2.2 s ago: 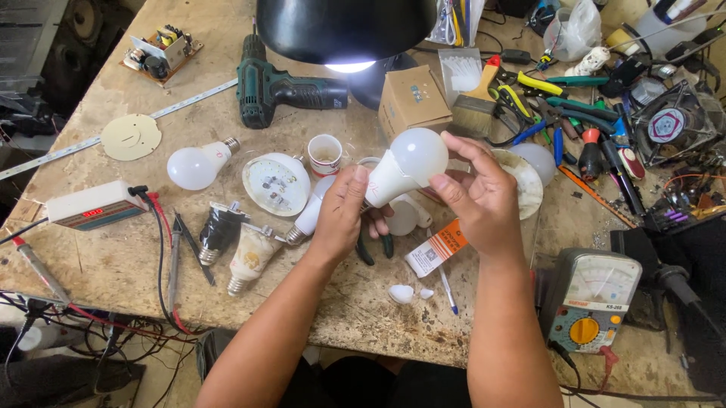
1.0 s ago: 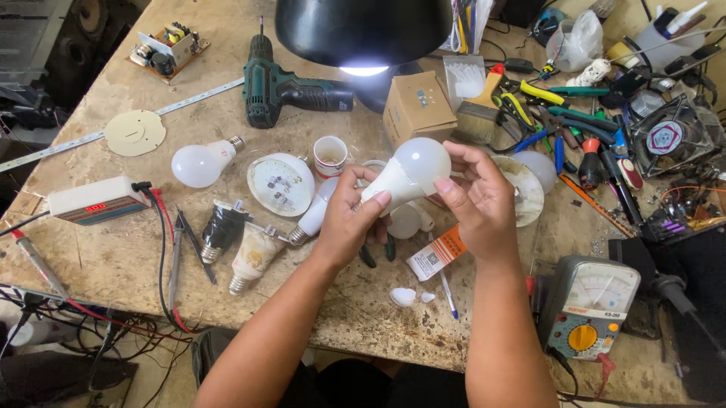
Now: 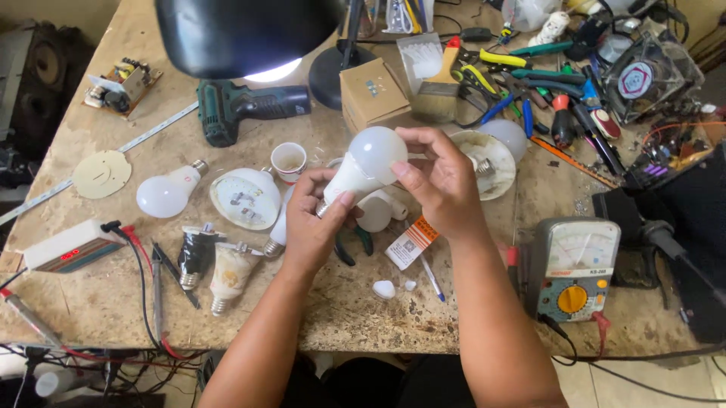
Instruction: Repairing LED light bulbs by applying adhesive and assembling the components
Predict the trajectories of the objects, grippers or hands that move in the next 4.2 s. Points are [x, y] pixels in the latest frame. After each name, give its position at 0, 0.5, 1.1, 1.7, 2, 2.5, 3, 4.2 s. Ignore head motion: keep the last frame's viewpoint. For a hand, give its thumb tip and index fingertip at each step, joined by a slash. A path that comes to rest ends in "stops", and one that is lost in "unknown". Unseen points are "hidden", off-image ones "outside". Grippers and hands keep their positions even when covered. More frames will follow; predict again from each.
white LED bulb: [365, 165] [365, 164] [363, 162] [359, 173] [340, 205] [319, 254] [314, 254] [312, 267]
left hand: [349, 194]/[339, 175] [349, 192]/[338, 170] [347, 189]/[336, 165] [349, 198]/[332, 169] [342, 236]/[302, 186] [335, 282]/[309, 223] [335, 279]/[300, 224] [323, 287]/[285, 235]
right hand: [398, 164]/[400, 131] [397, 163]/[399, 131] [376, 187]/[397, 131] [402, 167]/[392, 141] [375, 197]/[361, 177] [328, 238]/[317, 228] [325, 240]/[312, 228] [376, 299]/[400, 285]

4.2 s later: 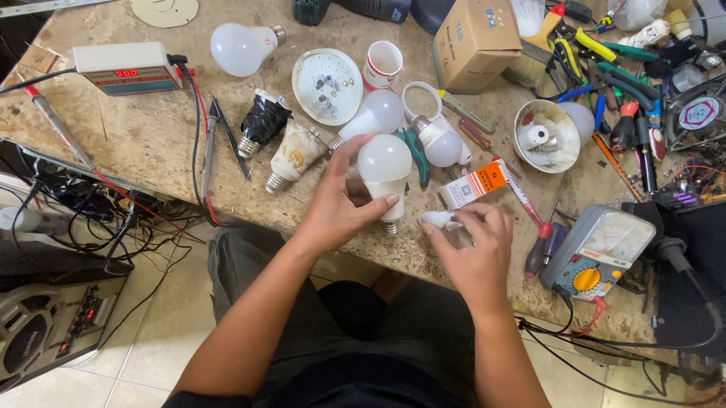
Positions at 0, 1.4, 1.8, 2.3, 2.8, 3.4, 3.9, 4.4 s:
white LED bulb: [386, 177] [389, 186] [389, 185] [389, 187] [386, 183] [405, 195] [393, 189] [389, 188]
small white glue bottle: [437, 219] [441, 192] [441, 192] [439, 193] [486, 224] [490, 244] [495, 243] [520, 226]
left hand: [392, 198]/[368, 136] [394, 206]/[381, 144] [393, 209]/[381, 144] [392, 208]/[381, 142] [396, 216]/[380, 149] [405, 227]/[398, 173] [395, 210]/[374, 145] [391, 211]/[371, 146]
right hand: [427, 228]/[454, 222] [437, 198]/[440, 189] [438, 195]/[438, 187] [435, 197]/[437, 188] [481, 234]/[495, 221] [472, 247]/[518, 229] [475, 243]/[518, 226] [508, 229]/[546, 215]

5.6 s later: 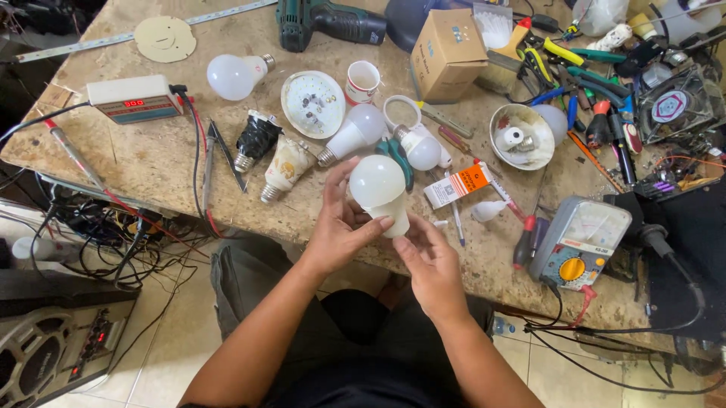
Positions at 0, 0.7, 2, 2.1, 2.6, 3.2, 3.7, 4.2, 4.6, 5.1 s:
white LED bulb: [381, 192] [381, 200] [382, 202] [380, 205] [373, 208] [372, 209] [373, 212] [378, 211] [381, 217] [382, 221]
left hand: [389, 223]/[353, 158] [387, 226]/[354, 165] [379, 221]/[351, 181] [379, 218]/[352, 182] [366, 218]/[346, 187] [365, 218]/[346, 192] [364, 217]/[348, 189] [369, 221]/[362, 184] [384, 233]/[366, 192] [392, 234]/[374, 188]
right hand: [394, 240]/[401, 213] [400, 242]/[420, 216] [404, 236]/[408, 231] [401, 236]/[403, 234] [401, 237]/[393, 237] [398, 241]/[389, 240] [394, 242]/[387, 242] [395, 245]/[391, 246] [388, 257]/[388, 257] [382, 267]/[379, 262]

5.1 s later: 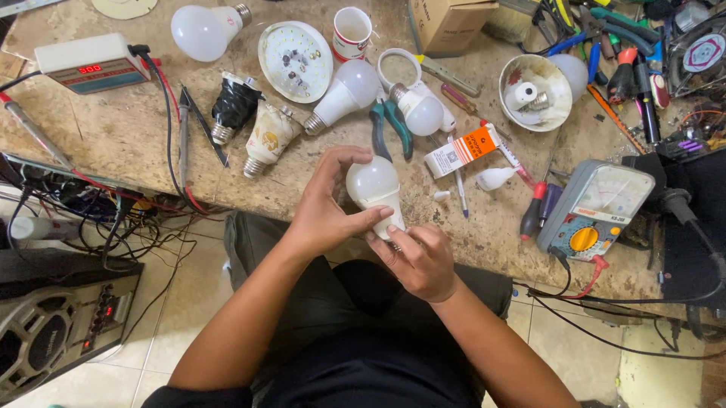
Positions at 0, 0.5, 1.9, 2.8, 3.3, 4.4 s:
small white glue bottle: [495, 178] [495, 178] [498, 178] [447, 201] [437, 198] [431, 198]
left hand: [388, 208]/[366, 158] [389, 212]/[370, 162] [386, 210]/[382, 159] [398, 204]/[387, 155] stops
right hand: [377, 243]/[375, 238] [391, 229]/[390, 224] [492, 181]/[500, 176] [447, 206]/[451, 185] [440, 206]/[439, 188] [443, 204]/[437, 188]

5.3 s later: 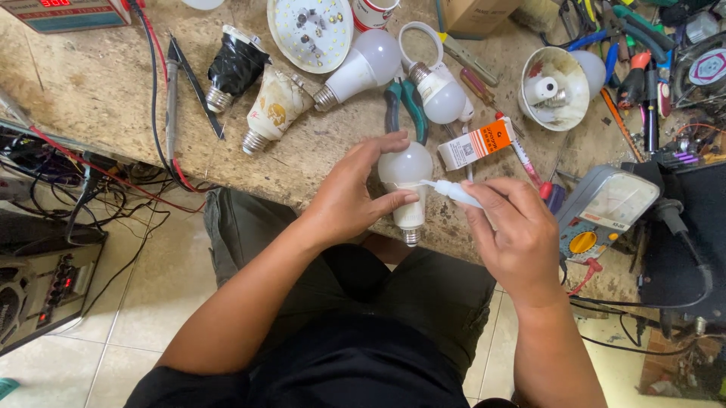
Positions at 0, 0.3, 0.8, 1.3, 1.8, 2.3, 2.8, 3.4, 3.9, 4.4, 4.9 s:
small white glue bottle: [456, 193] [451, 194] [481, 204] [465, 196] [461, 193] [460, 193] [470, 196] [463, 196] [511, 213] [478, 203] [469, 195]
left hand: [415, 197]/[407, 141] [415, 196]/[406, 141] [408, 196]/[408, 143] [404, 197]/[412, 145] [404, 197]/[411, 145] [403, 197]/[410, 145] [403, 196]/[411, 145] [403, 197]/[410, 145] [422, 197]/[416, 139] [435, 200]/[430, 139] [435, 203]/[431, 139]
right hand: [464, 199]/[464, 182] [461, 201]/[461, 186] [478, 210]/[485, 192] [462, 202]/[463, 186] [460, 200]/[462, 185] [461, 199]/[459, 183] [468, 204]/[468, 186] [459, 205]/[463, 189] [499, 226]/[511, 212] [473, 208]/[479, 191] [467, 202]/[468, 184]

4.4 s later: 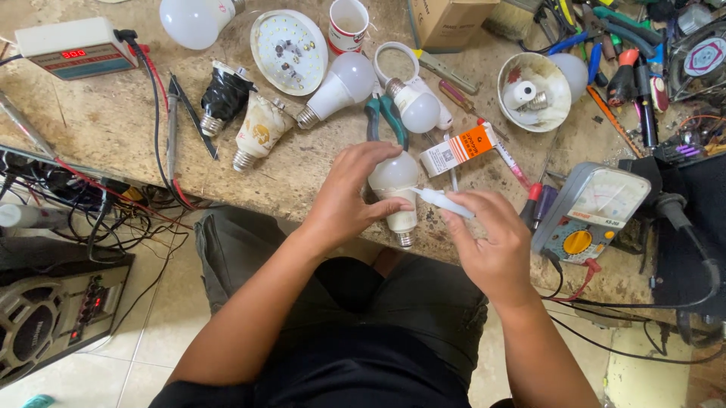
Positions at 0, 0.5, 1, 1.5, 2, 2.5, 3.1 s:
white LED bulb: [396, 190] [396, 190] [396, 189] [396, 190] [401, 190] [396, 192] [385, 176]
small white glue bottle: [445, 203] [436, 196] [434, 194] [484, 203] [499, 204] stops
left hand: [412, 204]/[402, 147] [412, 207]/[402, 146] [410, 208]/[402, 146] [408, 209]/[401, 147] [399, 209]/[405, 146] [396, 208]/[398, 148] [388, 209]/[391, 147]
right hand: [446, 209]/[450, 192] [440, 204]/[439, 187] [438, 203]/[438, 188] [481, 213]/[493, 198] [481, 208]/[530, 190] [466, 245]/[502, 237] [379, 219]/[402, 192]

